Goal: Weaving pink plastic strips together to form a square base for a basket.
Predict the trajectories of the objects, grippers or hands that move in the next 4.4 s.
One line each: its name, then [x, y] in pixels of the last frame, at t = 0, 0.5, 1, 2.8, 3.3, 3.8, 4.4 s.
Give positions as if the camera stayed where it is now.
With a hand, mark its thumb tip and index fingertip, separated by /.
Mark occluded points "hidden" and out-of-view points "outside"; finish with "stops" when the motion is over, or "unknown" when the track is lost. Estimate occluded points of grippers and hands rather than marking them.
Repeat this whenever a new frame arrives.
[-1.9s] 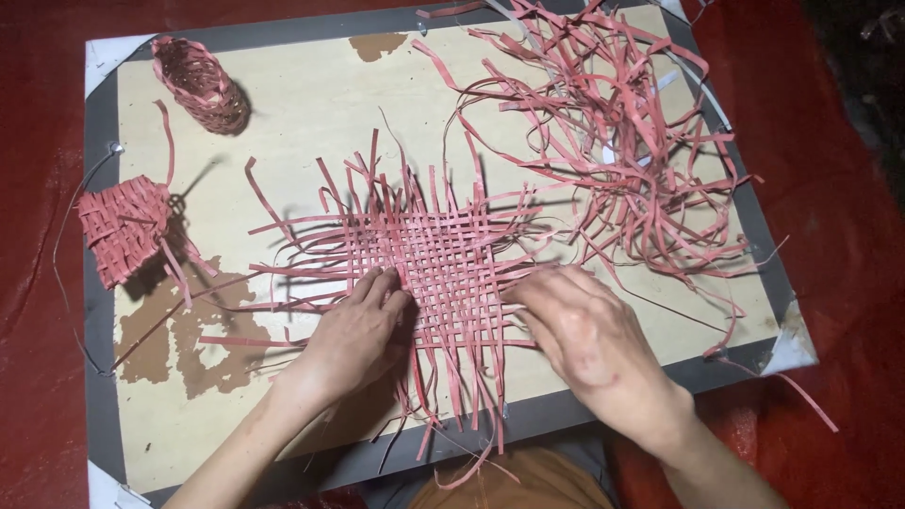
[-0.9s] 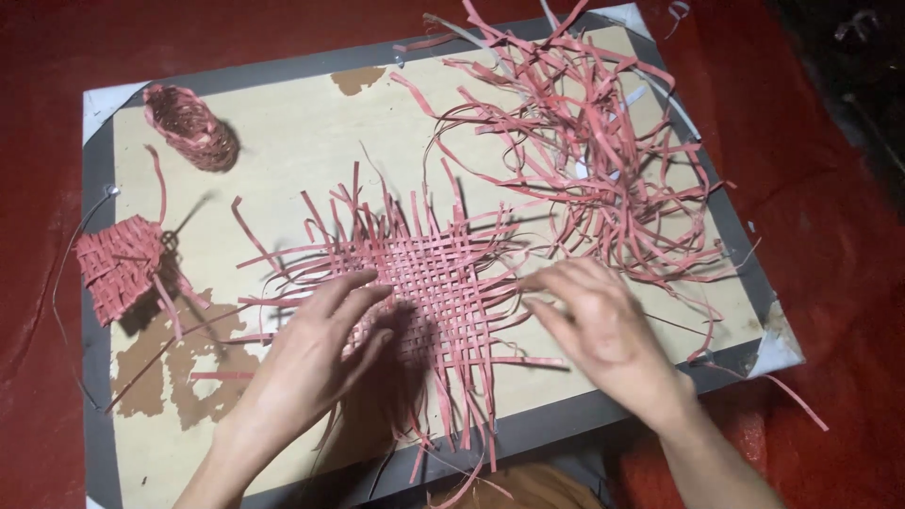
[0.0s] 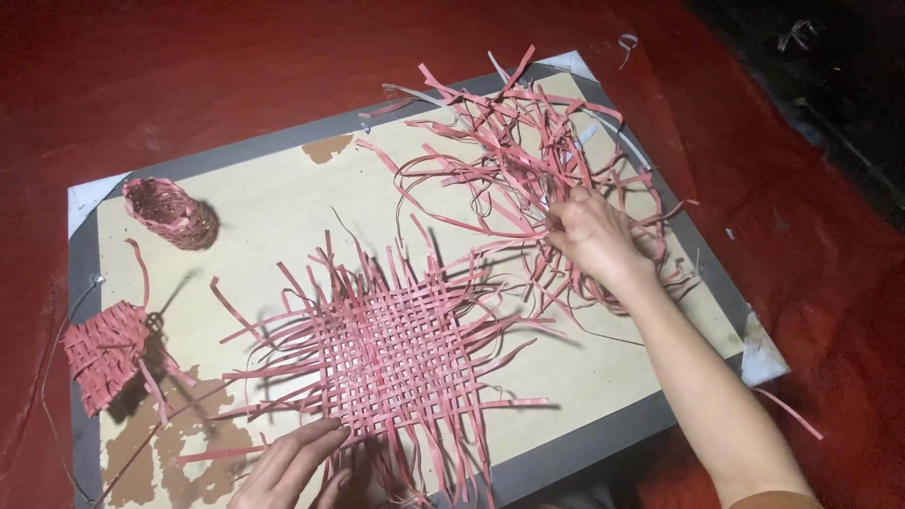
long pink plastic strip: [544, 198] [564, 174] [557, 166] hidden hidden outside outside
left hand: [348, 463]/[349, 432] [368, 442]/[377, 411] [482, 196]/[473, 203] unknown
right hand: [550, 239]/[558, 233] [566, 202]/[573, 199] [564, 194]/[562, 191] [645, 330]/[621, 354] outside outside outside

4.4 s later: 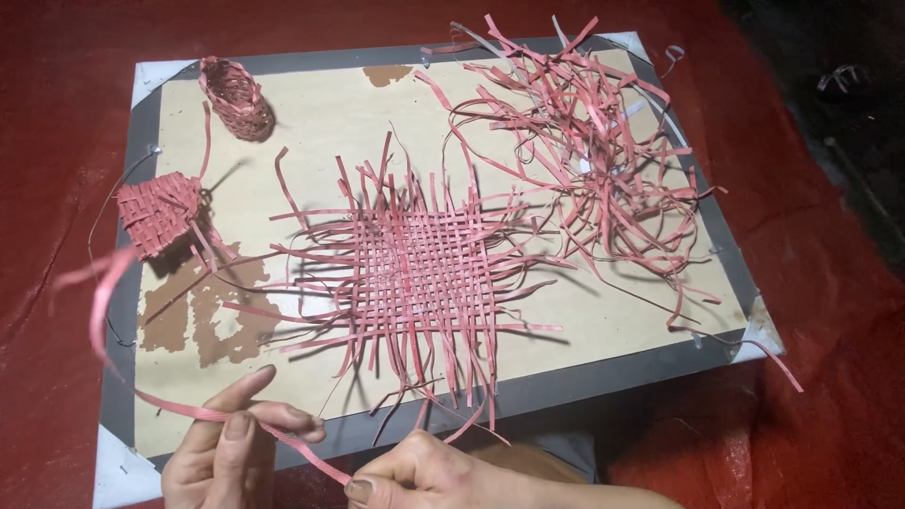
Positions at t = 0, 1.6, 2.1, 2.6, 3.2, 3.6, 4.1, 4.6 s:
long pink plastic strip: [198, 413] [386, 333] [292, 251] [214, 205] [330, 172] [313, 257] [327, 236] [334, 217]
right hand: [350, 487]/[409, 506] [577, 274]/[567, 309] [496, 221]/[464, 204] [358, 162]/[342, 154] [453, 233]/[434, 222] [463, 223]/[449, 218] [460, 230]/[447, 228] [473, 221]/[453, 213]

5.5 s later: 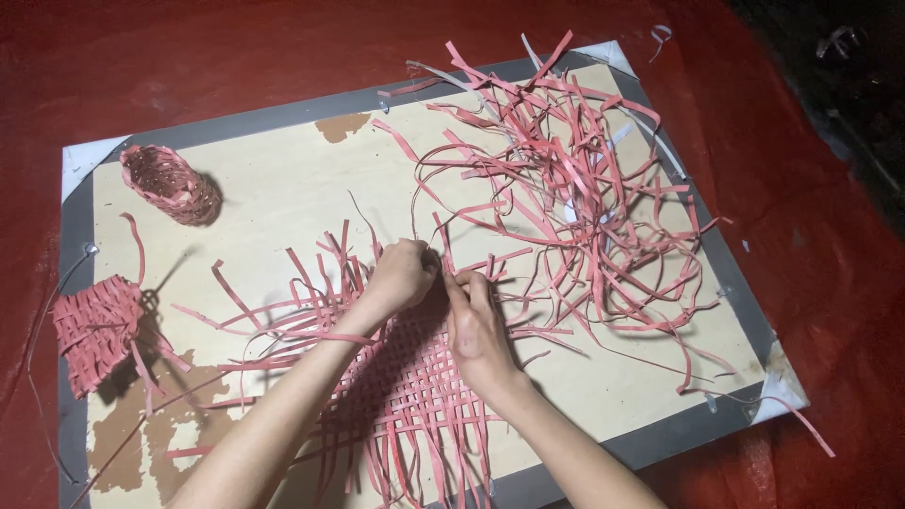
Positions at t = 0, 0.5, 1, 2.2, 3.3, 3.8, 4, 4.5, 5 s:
long pink plastic strip: [346, 338] [337, 363] [440, 249] [452, 230] [437, 268] [438, 261] [448, 259] [375, 381] [325, 323]
left hand: [428, 268]/[433, 264] [426, 269]/[431, 268] [432, 263]/[433, 261] [457, 248]/[459, 248] [412, 274]/[430, 272] [430, 281]/[416, 301] [449, 263]/[454, 284] [402, 241]/[405, 247] [432, 273]/[440, 275]
right hand: [453, 311]/[443, 279] [456, 308]/[442, 279] [462, 309]/[446, 286] [470, 305]/[473, 254] [465, 295]/[460, 270] stops

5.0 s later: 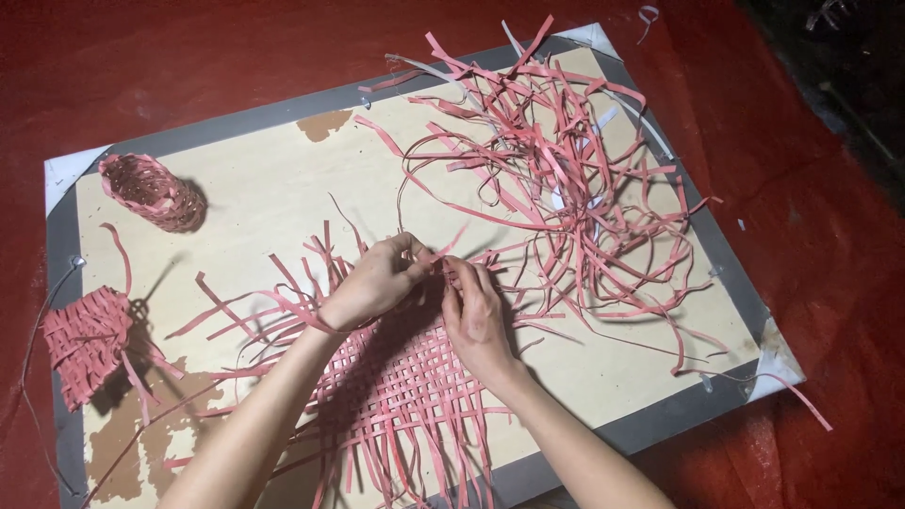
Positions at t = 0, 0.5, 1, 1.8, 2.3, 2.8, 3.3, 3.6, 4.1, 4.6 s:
long pink plastic strip: [314, 321] [324, 313] [355, 273] [405, 307] [402, 309] [373, 323] [425, 348] [420, 344] [413, 328] [406, 349]
left hand: [420, 266]/[429, 269] [432, 273]/[434, 278] [428, 277]/[433, 279] [418, 295]/[428, 271] [412, 276]/[417, 260] [417, 270]/[417, 258] [419, 259]/[429, 261] [420, 254]/[429, 255] [430, 259]/[427, 259] [416, 265]/[424, 261]
right hand: [457, 289]/[446, 257] [456, 298]/[454, 277] [460, 293]/[445, 270] [445, 306]/[432, 277] [442, 316]/[433, 281] [448, 313]/[435, 279] [449, 311]/[440, 287] [448, 322]/[437, 289] [442, 321]/[439, 295] [448, 314]/[438, 274]

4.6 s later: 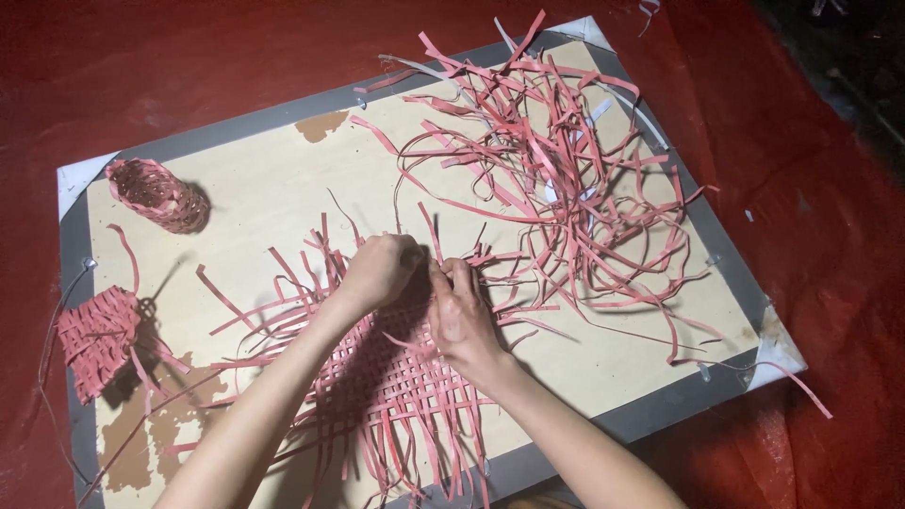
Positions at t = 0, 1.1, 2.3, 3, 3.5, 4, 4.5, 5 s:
long pink plastic strip: [400, 342] [375, 303] [396, 260] [399, 304] [380, 333] [375, 304] [365, 271] [379, 174]
left hand: [410, 260]/[418, 256] [419, 249]/[423, 256] [408, 271]/[410, 267] [411, 274]/[413, 274] [408, 277]/[414, 275] [403, 284]/[401, 261] [369, 288]/[372, 283] [387, 255]/[399, 263]
right hand: [440, 307]/[429, 268] [442, 317]/[431, 271] [437, 316]/[426, 270] [443, 314]/[428, 275] [438, 299]/[427, 273] [419, 288]/[408, 269] [422, 282]/[406, 264] [413, 279]/[404, 269]

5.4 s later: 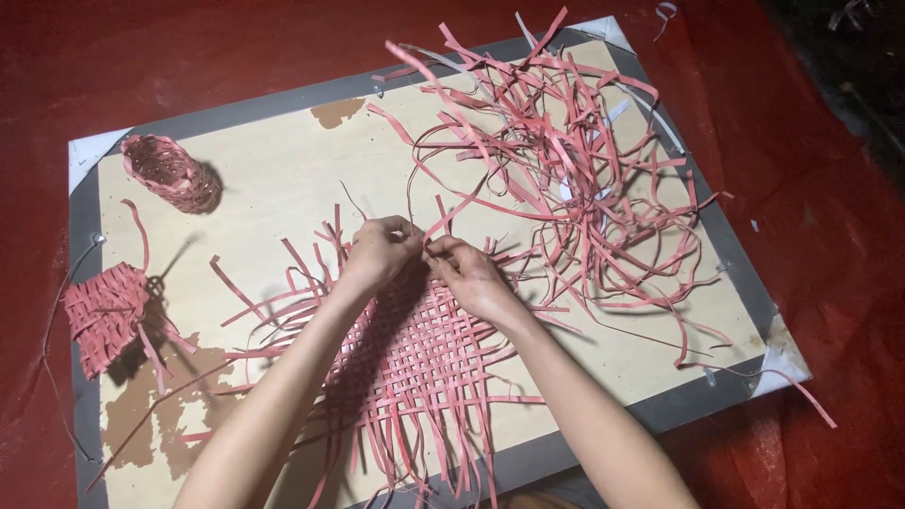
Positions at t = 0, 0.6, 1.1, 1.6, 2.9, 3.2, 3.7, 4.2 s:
long pink plastic strip: [485, 163] [469, 157] [428, 177] [391, 159] [352, 173] [343, 180] [338, 172] [341, 193]
left hand: [416, 240]/[418, 240] [398, 245]/[403, 237] [394, 247]/[388, 241] [402, 244]/[390, 234] [396, 260]/[396, 258] [406, 262]/[405, 259] [390, 268]/[401, 252] [393, 269]/[399, 272]

